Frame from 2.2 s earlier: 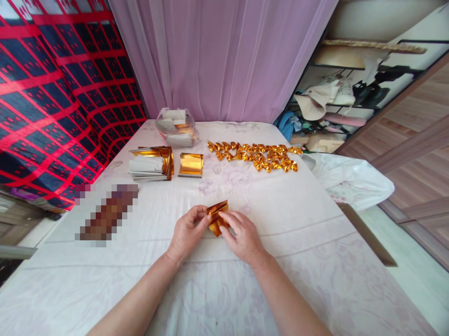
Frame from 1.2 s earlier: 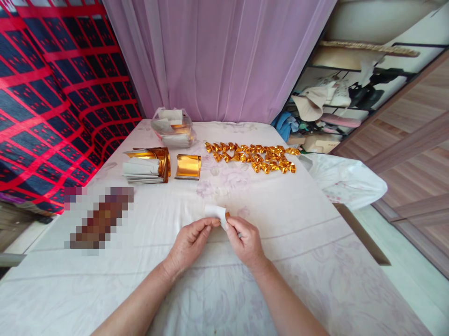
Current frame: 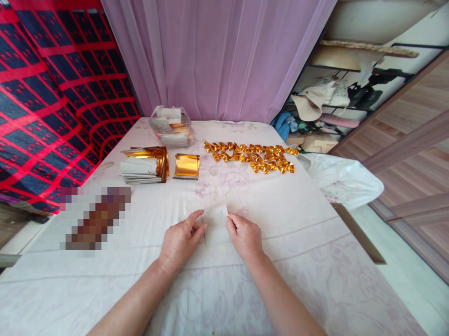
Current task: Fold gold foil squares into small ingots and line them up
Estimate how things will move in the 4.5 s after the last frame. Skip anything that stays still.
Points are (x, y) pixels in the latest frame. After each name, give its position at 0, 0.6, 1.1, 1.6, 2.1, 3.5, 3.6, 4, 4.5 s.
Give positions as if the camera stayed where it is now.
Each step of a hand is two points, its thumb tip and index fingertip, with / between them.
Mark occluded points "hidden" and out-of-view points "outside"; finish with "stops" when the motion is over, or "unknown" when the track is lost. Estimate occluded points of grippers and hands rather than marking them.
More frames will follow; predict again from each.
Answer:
left hand: (203, 225)/(204, 212) (219, 242)/(222, 226) (219, 245)/(223, 226) (218, 243)/(222, 225) (218, 245)/(220, 227) (205, 224)/(206, 223) (205, 224)/(207, 223) (206, 223)/(207, 220) (206, 227)/(209, 220)
right hand: (230, 218)/(226, 220) (231, 218)/(228, 214) (238, 235)/(223, 226) (237, 231)/(222, 227) (234, 236)/(222, 230) (228, 220)/(229, 231) (229, 220)/(229, 229) (228, 218)/(227, 224) (229, 221)/(228, 224)

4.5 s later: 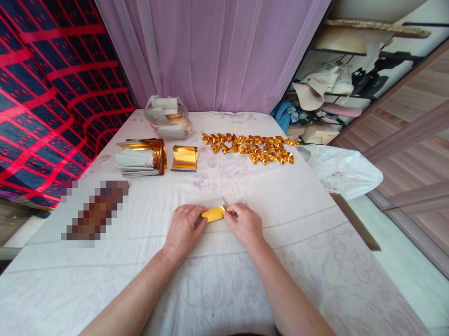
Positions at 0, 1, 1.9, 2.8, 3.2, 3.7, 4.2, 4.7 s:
left hand: (205, 218)/(208, 212) (221, 238)/(221, 220) (220, 236)/(221, 220) (211, 236)/(212, 222) (210, 237)/(211, 222) (219, 239)/(219, 219) (213, 240)/(212, 222) (205, 240)/(205, 224)
right hand: (227, 212)/(227, 215) (228, 214)/(227, 210) (228, 215)/(226, 211) (219, 217)/(225, 214) (226, 217)/(226, 214) (230, 216)/(225, 214) stops

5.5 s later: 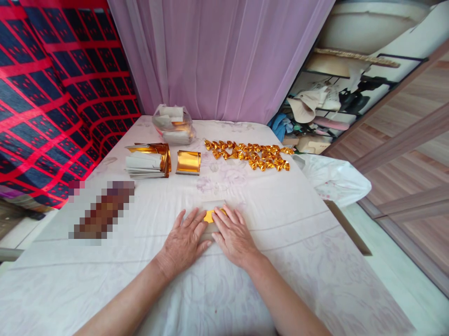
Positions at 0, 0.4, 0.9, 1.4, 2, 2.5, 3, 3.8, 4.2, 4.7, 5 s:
left hand: (211, 239)/(208, 225) (212, 242)/(208, 225) (211, 239)/(208, 225) (215, 237)/(216, 220) (207, 233)/(210, 220) (208, 224)/(208, 221) (209, 219)/(207, 221) (206, 220)/(206, 222) (206, 220)/(206, 223) (206, 222)/(206, 224) (207, 221)/(208, 219)
right hand: (215, 231)/(211, 214) (222, 236)/(219, 215) (214, 239)/(210, 216) (225, 234)/(221, 213) (224, 229)/(221, 213) (216, 223)/(213, 222) (213, 223)/(212, 224) (218, 219)/(217, 225) (219, 221)/(219, 227) stops

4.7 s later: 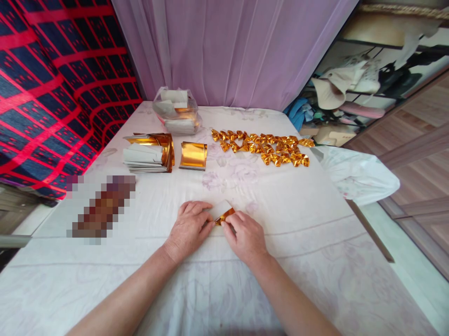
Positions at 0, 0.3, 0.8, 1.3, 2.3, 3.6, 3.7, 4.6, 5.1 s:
left hand: (212, 222)/(211, 224) (213, 223)/(214, 220) (215, 236)/(218, 224) (215, 237)/(218, 225) (214, 238)/(218, 224) (213, 238)/(216, 223) (212, 237)/(216, 222) (204, 233)/(207, 229) (205, 233)/(208, 225)

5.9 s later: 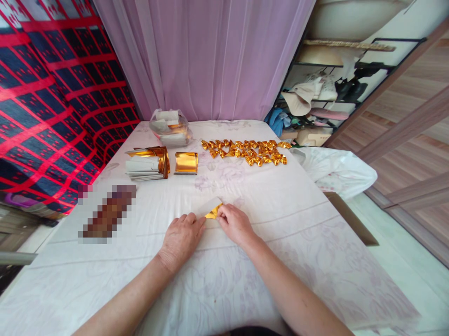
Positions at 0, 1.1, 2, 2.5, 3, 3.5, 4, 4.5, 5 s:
left hand: (202, 227)/(204, 220) (211, 230)/(210, 217) (211, 221)/(208, 218) (210, 219)/(208, 217) (210, 217)/(208, 218) (203, 230)/(208, 223) stops
right hand: (221, 217)/(218, 219) (233, 218)/(224, 213) (225, 219)/(216, 214) (222, 219)/(216, 216) (219, 219)/(215, 215) (213, 225)/(211, 226) (214, 222)/(212, 223) (214, 216)/(214, 220) (214, 215)/(215, 219)

